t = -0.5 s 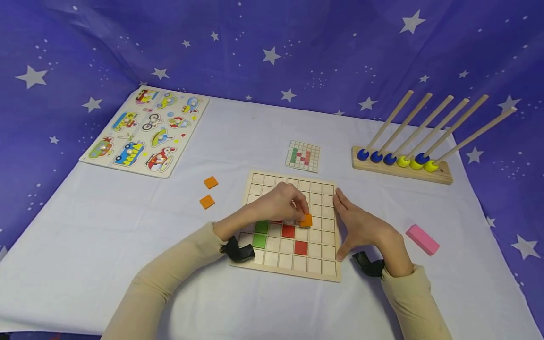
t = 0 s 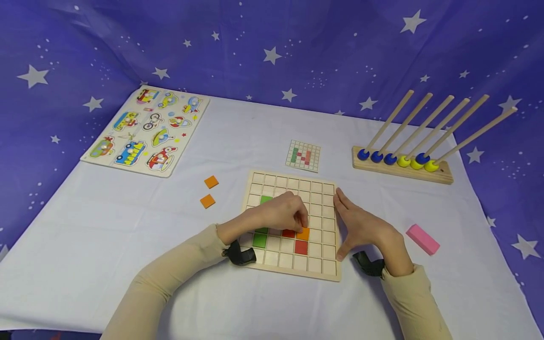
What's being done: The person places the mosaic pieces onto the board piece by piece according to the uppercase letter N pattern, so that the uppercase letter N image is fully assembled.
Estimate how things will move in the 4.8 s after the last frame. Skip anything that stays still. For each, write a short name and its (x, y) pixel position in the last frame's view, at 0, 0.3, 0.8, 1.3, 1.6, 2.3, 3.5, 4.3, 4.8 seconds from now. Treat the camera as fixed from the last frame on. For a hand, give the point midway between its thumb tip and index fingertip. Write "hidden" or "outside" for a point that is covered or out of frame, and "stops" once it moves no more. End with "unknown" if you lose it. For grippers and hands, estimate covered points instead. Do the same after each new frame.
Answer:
orange square tile: (211, 181) (211, 181) (211, 181) (211, 181) (211, 181) (213, 174) (224, 168) (267, 185) (297, 200)
left hand: (303, 232) (302, 231) (302, 226) (269, 183) (236, 170) (208, 177) (222, 165) (267, 183) (296, 199)

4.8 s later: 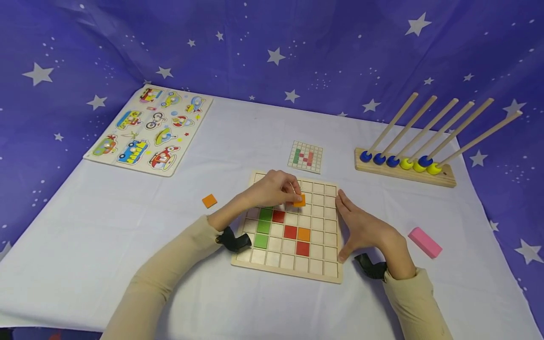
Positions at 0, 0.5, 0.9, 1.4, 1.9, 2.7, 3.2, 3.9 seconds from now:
orange square tile: (299, 201) (305, 218) stops
orange square tile: (209, 201) (209, 201) (209, 201) (209, 201) (209, 201) (210, 200) (219, 185) (259, 177)
left hand: (299, 200) (307, 217) (305, 221) (306, 221) (286, 199) (206, 201) (217, 189) (255, 175)

